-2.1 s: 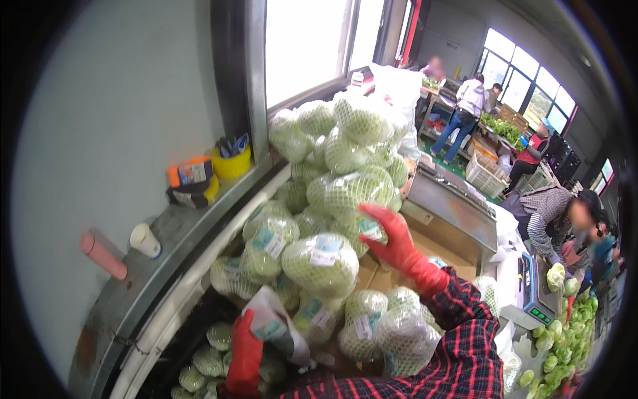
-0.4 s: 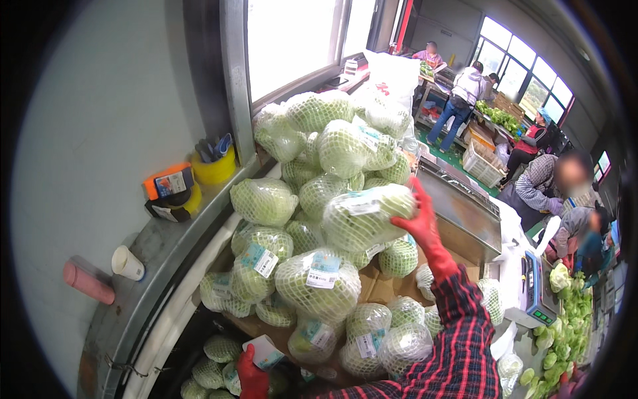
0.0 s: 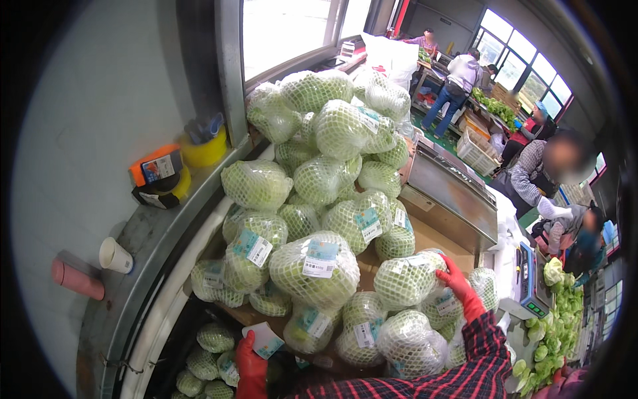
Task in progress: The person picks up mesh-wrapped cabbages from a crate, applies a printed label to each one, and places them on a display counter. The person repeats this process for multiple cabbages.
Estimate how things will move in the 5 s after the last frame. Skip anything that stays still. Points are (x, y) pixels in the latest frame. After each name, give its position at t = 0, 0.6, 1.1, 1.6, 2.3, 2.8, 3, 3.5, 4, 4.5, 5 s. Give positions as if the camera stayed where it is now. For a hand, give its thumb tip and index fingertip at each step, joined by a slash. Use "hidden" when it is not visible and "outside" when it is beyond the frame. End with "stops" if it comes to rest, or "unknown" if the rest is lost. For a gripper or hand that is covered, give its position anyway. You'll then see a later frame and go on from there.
strip of label backing paper: (263, 339) (254, 340) (258, 331) (244, 345) (249, 347) (277, 357) (294, 362) (266, 345) (259, 354) (274, 351) (266, 349)
mesh-wrapped cabbage: (409, 278) (391, 259) (391, 259) (391, 259) hidden hidden hidden hidden hidden hidden hidden
mesh-wrapped cabbage: (354, 129) (357, 140) (394, 277) (394, 286) stops
mesh-wrapped cabbage: (384, 97) (384, 97) (384, 97) (373, 94) (440, 207) (461, 304) stops
teal and white printed label: hidden hidden hidden hidden hidden hidden hidden (275, 354) (272, 366) (402, 322) (476, 275)
left hand: (244, 333)/(253, 333) (253, 344)/(241, 331) (241, 326)/(250, 320) (231, 343)/(238, 335) (224, 340)/(240, 335) (263, 348)/(277, 348) (285, 360)/(285, 352) (238, 337)/(244, 322) (227, 333)/(236, 324) (252, 329)/(263, 323) (247, 336)/(260, 330)
right hand: (430, 277)/(435, 258) (362, 174)/(362, 128) (410, 316)/(400, 283) (371, 100)/(386, 80) (456, 247)/(477, 194) (447, 333)/(476, 311) (469, 330)/(493, 308) (296, 369)/(299, 332) (298, 377)/(288, 345) (308, 391)/(304, 388) (468, 282)/(483, 267)

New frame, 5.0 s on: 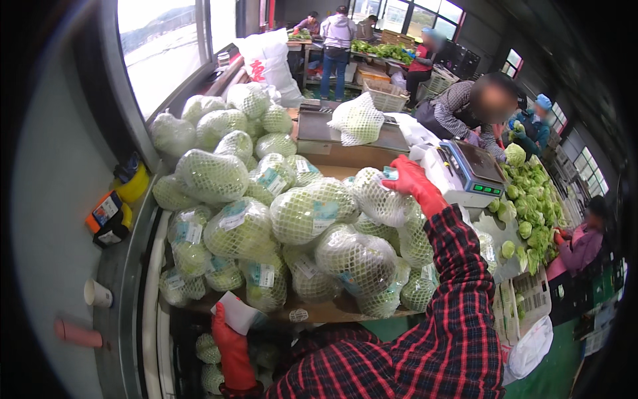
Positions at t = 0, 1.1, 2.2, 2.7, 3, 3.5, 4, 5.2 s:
strip of label backing paper: (237, 312) (197, 306) (214, 294) (216, 291) (209, 291) (200, 318) (211, 328) (194, 346)
mesh-wrapped cabbage: (211, 176) (211, 176) (211, 176) (211, 176) (211, 176) (211, 176) (210, 178) (158, 241)
teal and white printed label: hidden hidden hidden hidden hidden (229, 224) (222, 155) (156, 243)
left hand: (216, 305)/(226, 298) (184, 298)/(188, 288) (201, 290)/(210, 283) (197, 290)/(209, 280) (194, 289)/(206, 281) (175, 320)/(180, 312) (195, 336)/(201, 324) (175, 352)/(180, 337)
right hand: (384, 183)/(393, 166) (226, 298)/(203, 271) (235, 309)/(225, 311) (238, 304)/(224, 306) (230, 299)/(214, 297) (241, 207)/(232, 203) (220, 167)/(213, 124) (175, 303)/(147, 285)

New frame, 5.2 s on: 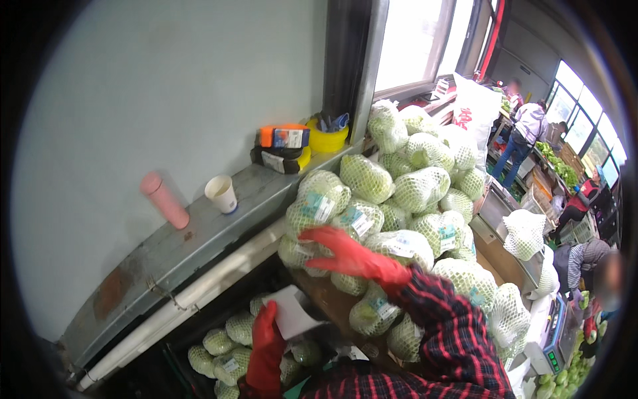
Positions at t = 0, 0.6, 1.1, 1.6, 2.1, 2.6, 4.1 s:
strip of label backing paper: (291, 311) (313, 299) (291, 294) (299, 312) (314, 315) (323, 271) (313, 314)
teal and white printed label: hidden hidden (380, 235) (394, 162) hidden hidden (385, 167)
teal and white printed label: hidden hidden hidden hidden hidden (331, 304) (430, 181)
left hand: (270, 302)/(284, 292) (312, 290)/(314, 285) (275, 287)/(277, 279) (287, 316)/(286, 308) (303, 314)/(306, 307) (287, 245)/(315, 247) (297, 317)/(298, 314)
right hand: (313, 269)/(301, 232) (333, 315)/(325, 298) (400, 226)/(395, 221) (390, 164)/(402, 154) (385, 169)/(390, 156) (344, 309)/(345, 286) (437, 170)/(431, 154)

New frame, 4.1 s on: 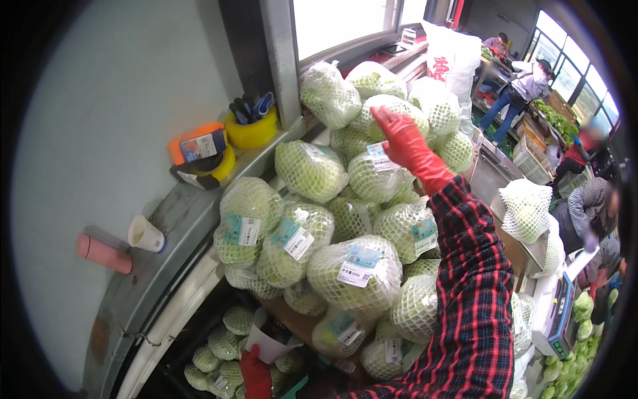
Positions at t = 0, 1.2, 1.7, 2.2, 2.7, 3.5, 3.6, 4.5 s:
strip of label backing paper: (269, 339) (259, 339) (278, 351) (258, 323) (267, 314) (265, 333) (274, 329) (234, 345)
mesh-wrapped cabbage: (330, 95) (330, 95) (330, 95) (330, 95) (330, 95) (342, 103) (349, 171) (337, 212)
left hand: (252, 347)/(256, 340) (257, 328)/(265, 321) (240, 301)/(252, 293) (247, 307)/(256, 303) (258, 300)/(265, 297) (257, 319)/(263, 312) (261, 325)/(268, 317) (192, 329)/(219, 310)
right hand: (384, 143)/(372, 124) (284, 364)/(273, 347) (320, 383)/(318, 376) (407, 104)/(413, 100) (391, 117)/(404, 88) (375, 94)/(358, 88) (377, 145)/(365, 139) (273, 357)/(263, 331)

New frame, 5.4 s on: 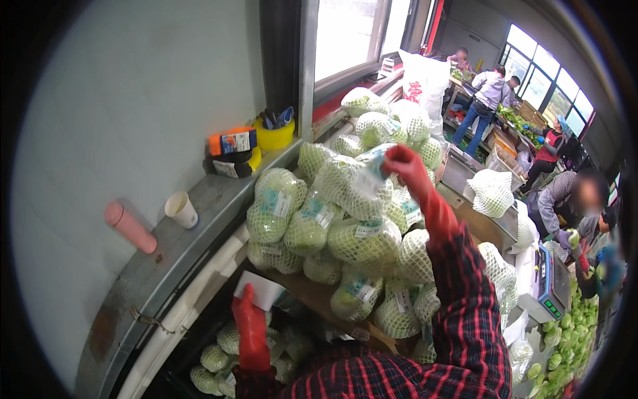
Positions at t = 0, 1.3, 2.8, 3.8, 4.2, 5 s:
strip of label backing paper: (259, 290) (284, 265) (285, 251) (311, 251) hidden hidden
mesh-wrapped cabbage: (410, 121) (410, 121) (410, 121) (410, 121) (427, 117) (362, 139)
teal and white printed label: hidden (295, 275) (429, 166) stops
left hand: (252, 284)/(252, 277) (273, 256)/(277, 249) (265, 236)/(264, 235) (293, 232)/(295, 231) (267, 254)/(269, 252) (281, 274)/(283, 274)
right hand: (386, 172)/(386, 165) (308, 277)/(300, 248) (437, 163)/(438, 164) (402, 176)/(395, 161) (428, 130)/(452, 113) (378, 162)/(380, 128)

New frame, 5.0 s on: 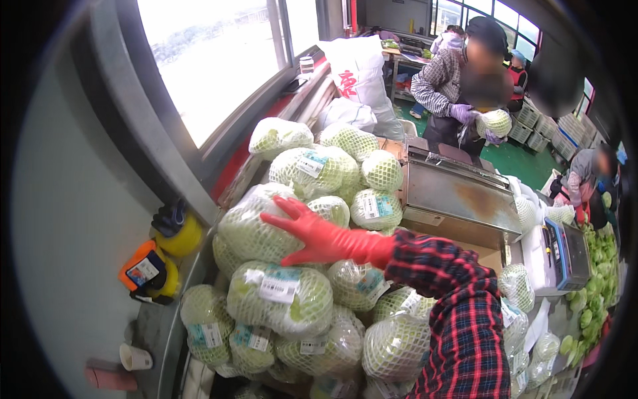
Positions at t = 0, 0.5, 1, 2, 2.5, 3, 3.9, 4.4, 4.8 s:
mesh-wrapped cabbage: (382, 171) (386, 155) (356, 280) (359, 285) stops
mesh-wrapped cabbage: (280, 137) (280, 137) (280, 137) (188, 137) (194, 272) (201, 260) stops
teal and white printed label: hidden hidden hidden hidden hidden outside (196, 240) (196, 226) hidden
left hand: (243, 386)/(247, 381) outside/(252, 395) (248, 396)/(253, 390) outside outside outside outside outside outside
right hand: (291, 248)/(274, 200) (390, 155)/(404, 132) (362, 262)/(348, 233) (234, 163)/(243, 104) (224, 329)/(188, 285) outside (184, 225)/(184, 213) (184, 230)/(174, 190) (193, 353)/(182, 332)

